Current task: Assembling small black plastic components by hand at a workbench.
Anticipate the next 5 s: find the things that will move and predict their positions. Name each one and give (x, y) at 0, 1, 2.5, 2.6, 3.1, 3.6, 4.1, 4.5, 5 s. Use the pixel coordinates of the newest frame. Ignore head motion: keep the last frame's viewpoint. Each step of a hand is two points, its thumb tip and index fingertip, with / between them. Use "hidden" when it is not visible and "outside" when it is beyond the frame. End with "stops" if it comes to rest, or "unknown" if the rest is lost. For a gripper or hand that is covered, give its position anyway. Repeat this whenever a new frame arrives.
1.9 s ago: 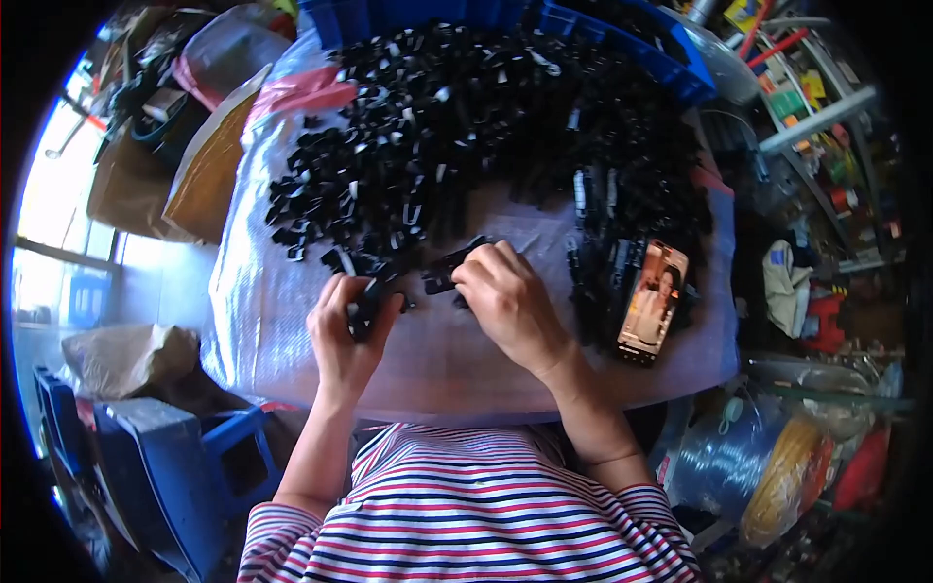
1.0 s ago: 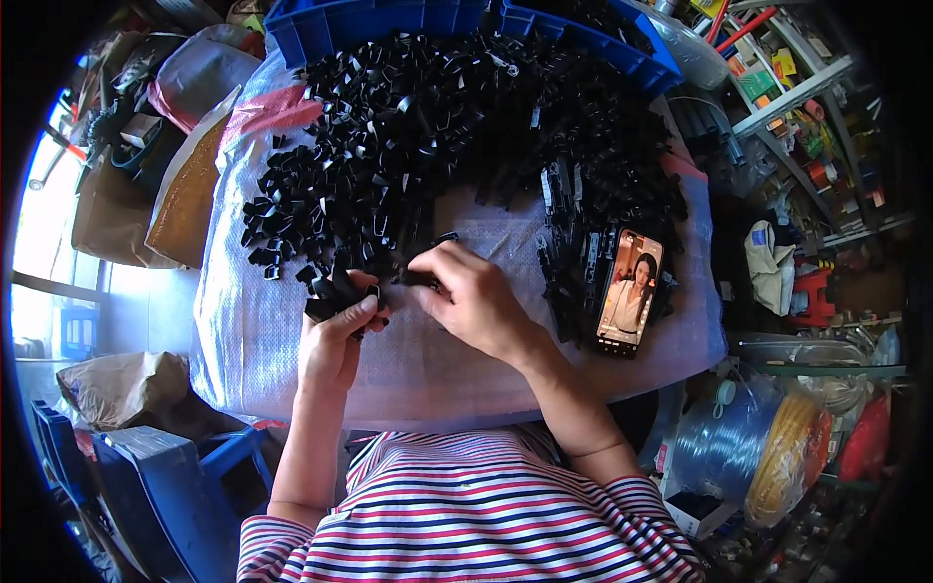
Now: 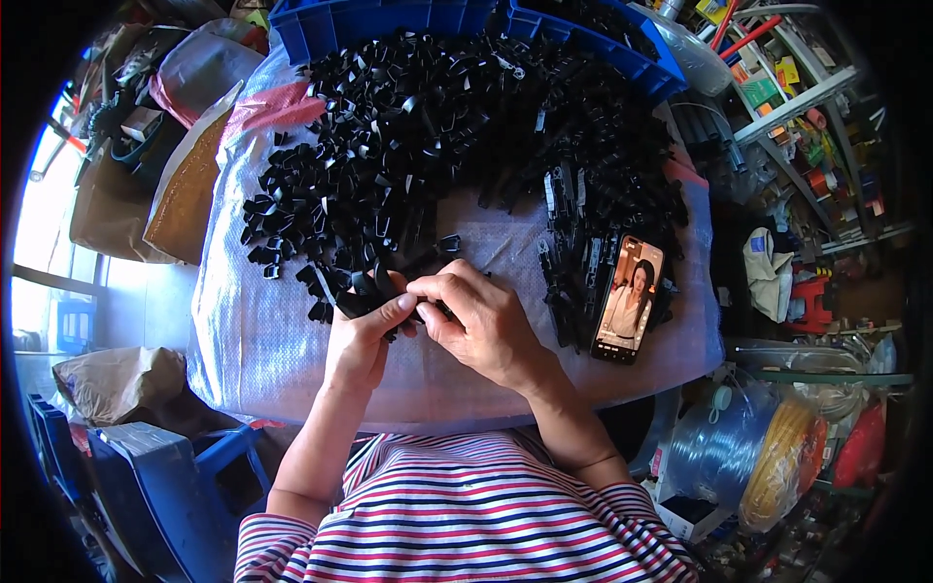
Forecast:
bunch of black plastic parts: (364, 299) (365, 293) (495, 270) (498, 260) hidden hidden hidden hidden hidden
long black plastic piece: hidden hidden hidden hidden (456, 302) (448, 300) (449, 328) (446, 325) (473, 307)
left hand: (409, 299)/(401, 287) (418, 289)/(403, 278) (498, 347)/(462, 254) (505, 347)/(461, 242) (383, 273)/(387, 247) (374, 309)/(374, 299) (422, 336)/(417, 292) (421, 304)/(433, 303) (420, 282)/(432, 279)
right hand: (427, 305)/(417, 287) (465, 318)/(464, 308) (513, 272)/(499, 228) (536, 246)/(501, 212) outside (464, 307)/(460, 291) (442, 343)/(438, 302) (430, 335)/(431, 298) (479, 320)/(476, 293)

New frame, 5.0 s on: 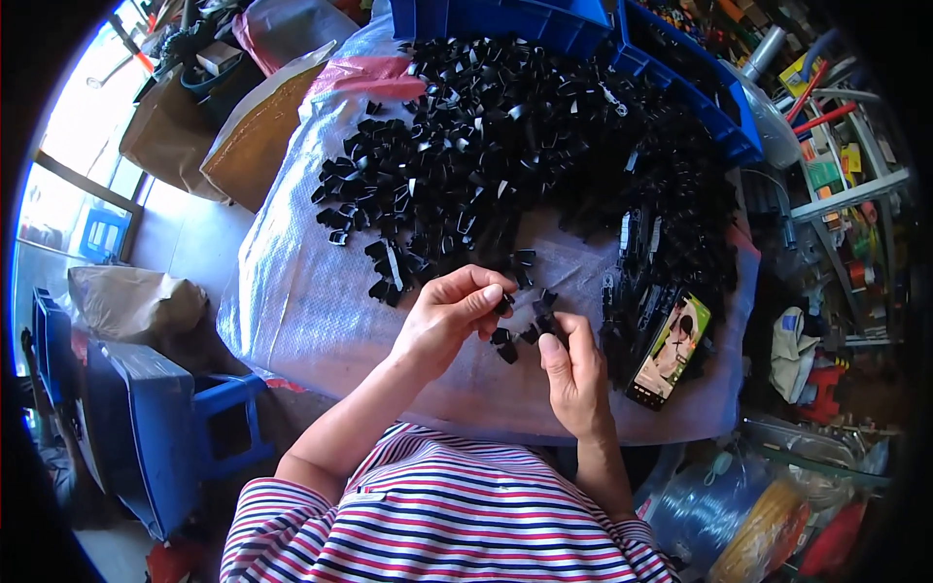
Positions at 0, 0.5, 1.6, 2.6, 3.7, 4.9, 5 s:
long black plastic piece: (548, 324) (518, 322) (466, 301) (456, 316) hidden hidden hidden
long black plastic piece: hidden hidden hidden hidden (576, 332) (503, 320) (484, 304)
bunch of black plastic parts: hidden hidden hidden hidden (490, 352) (449, 316) (441, 312)
left hand: (495, 286)/(505, 286) (507, 307)/(510, 306) (498, 326)/(519, 304) (501, 308)/(501, 305) (504, 353)/(511, 342) (499, 313)/(499, 307) (482, 303)/(491, 296)
right hand: (543, 336)/(545, 310) (523, 334)/(523, 334) (523, 336)/(538, 314) (524, 336)/(522, 334) (570, 344)/(581, 326) (510, 328)/(512, 331) (510, 316)/(511, 318)

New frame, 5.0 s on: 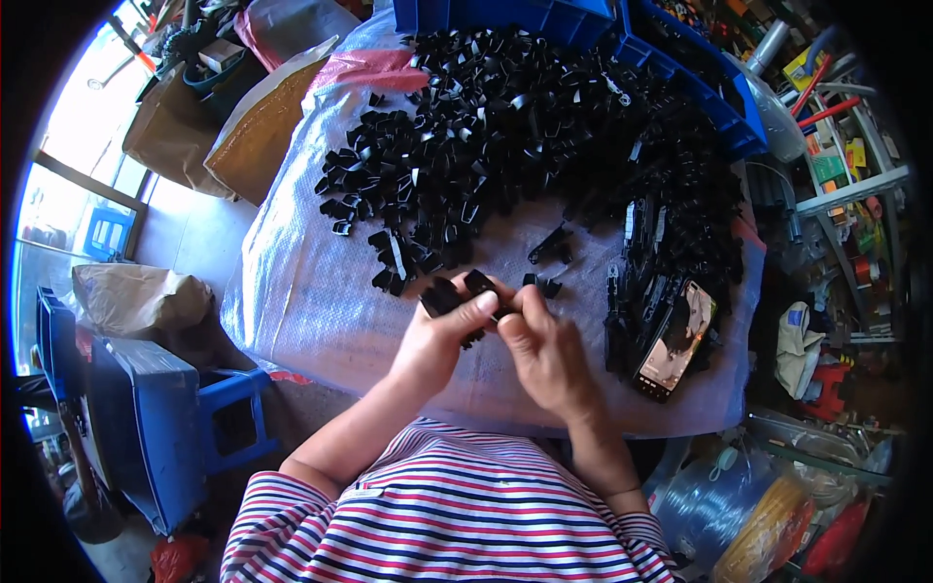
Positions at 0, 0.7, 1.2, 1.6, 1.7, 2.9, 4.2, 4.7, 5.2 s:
bunch of black plastic parts: (445, 302) (545, 306) (487, 278) (488, 288) (485, 286) (551, 354) (484, 280) (464, 272) (467, 283)
long black plastic piece: hidden (599, 294) (547, 319) (540, 317) (533, 311) hidden hidden hidden hidden
long black plastic piece: hidden hidden hidden hidden hidden (611, 317) (549, 321) (547, 316) (529, 310)
left hand: (486, 292)/(496, 285) (536, 300)/(539, 282) (528, 291)/(527, 293) (539, 304)/(524, 297) (525, 295)/(514, 290) (534, 339)/(550, 326) (518, 293)/(515, 290) (509, 284)/(498, 274) (516, 289)/(497, 273)
right hand: (515, 306)/(516, 308) (593, 308)/(601, 297) (567, 335)/(568, 319) (551, 324)/(555, 322) (538, 314)/(540, 316) (585, 312)/(606, 300) (533, 317)/(549, 308) (543, 327)/(551, 315) (537, 324)/(542, 325)

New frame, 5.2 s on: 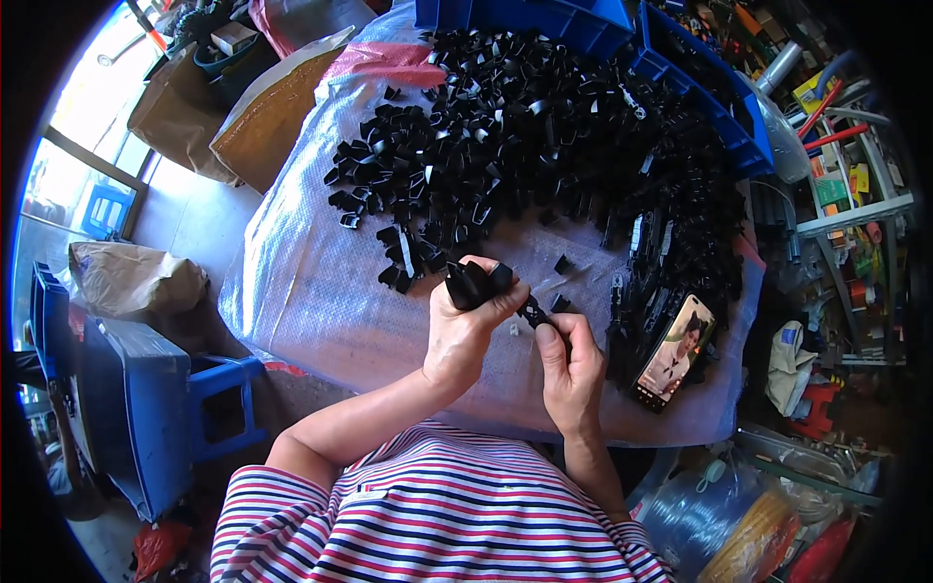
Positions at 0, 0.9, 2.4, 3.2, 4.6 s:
bunch of black plastic parts: (475, 284) (526, 291) hidden hidden hidden
pile of black plastic parts: (518, 144) (518, 144) (522, 133) (526, 175) (521, 171)
left hand: (523, 293)/(506, 276) (541, 298)/(542, 279) (507, 240)/(508, 167) (559, 117)/(552, 86) (514, 347)/(535, 289)
right hand: (542, 328)/(546, 330) (505, 333)/(559, 268) (568, 225)/(565, 204) (509, 352)/(522, 332) (521, 340)/(529, 327)

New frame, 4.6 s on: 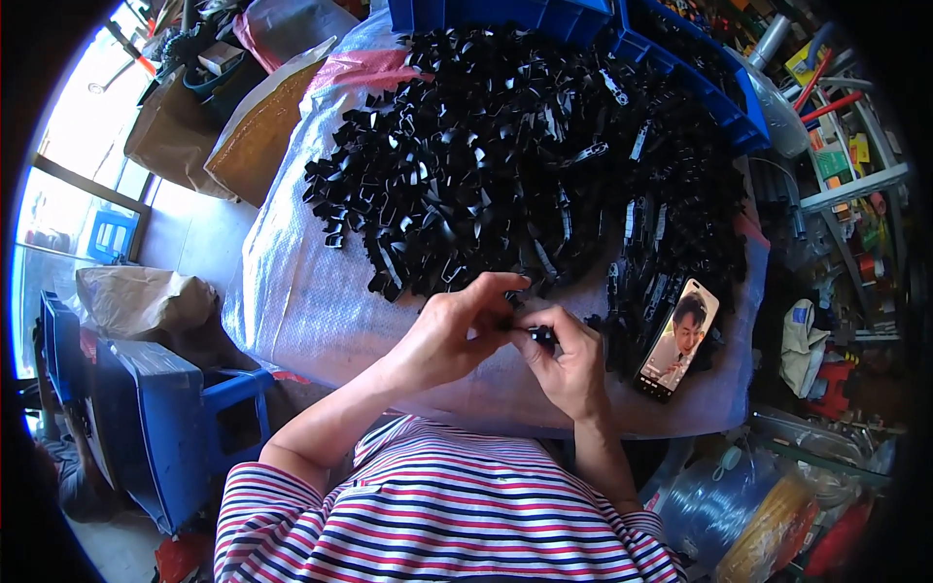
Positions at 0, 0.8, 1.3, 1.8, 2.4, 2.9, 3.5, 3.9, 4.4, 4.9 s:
long black plastic piece: (539, 335) (543, 319) (539, 324) (480, 273) (436, 309) (459, 288) (490, 291) (481, 280) (479, 297) hidden
long black plastic piece: hidden hidden hidden hidden (564, 309) (530, 333) (536, 327) (549, 332) (522, 316) hidden
left hand: (508, 343)/(524, 285) (513, 295)/(530, 296) (521, 301)/(533, 299) (442, 244)/(480, 255) (419, 326)/(421, 298) (501, 308)/(504, 293) (505, 297)/(516, 296) (506, 288)/(509, 286) (510, 307)/(505, 299) (419, 317)/(416, 289)
right hand: (513, 337)/(520, 323) (533, 327)/(549, 298) (548, 342)/(551, 330) (562, 290)/(581, 283) (553, 316)/(561, 301) (499, 336)/(517, 291) (513, 331)/(532, 302) (547, 343)/(552, 323) (524, 327)/(531, 329) (564, 333)/(560, 313)

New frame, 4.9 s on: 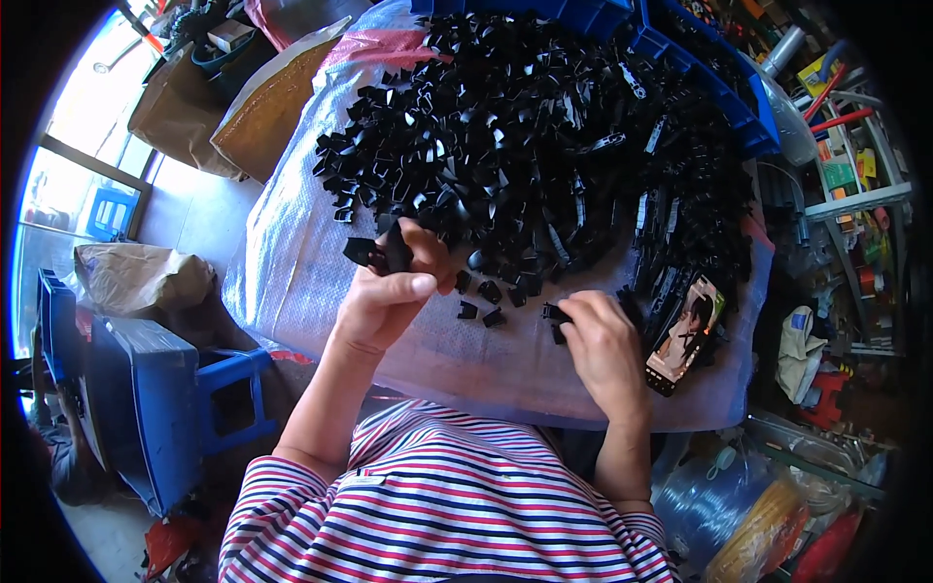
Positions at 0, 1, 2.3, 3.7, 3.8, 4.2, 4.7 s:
bunch of black plastic parts: (380, 254) (475, 288) (483, 279) (479, 282) (479, 282) (474, 295) (418, 288)
long black plastic piece: (557, 316) (539, 331) (557, 336) (545, 317) (545, 318) (538, 317) hidden
left hand: (433, 294)/(431, 265) (519, 304)/(526, 294) (521, 298)/(528, 288) (524, 287)/(527, 285) (523, 287)/(528, 286) (507, 298)/(511, 292) (472, 321)/(461, 299)
right hand: (573, 320)/(570, 299) (523, 323)/(544, 300) (544, 342)/(559, 319) (558, 332)/(556, 325) (558, 332)/(556, 324) (525, 315)/(532, 313) (579, 283)/(574, 261)

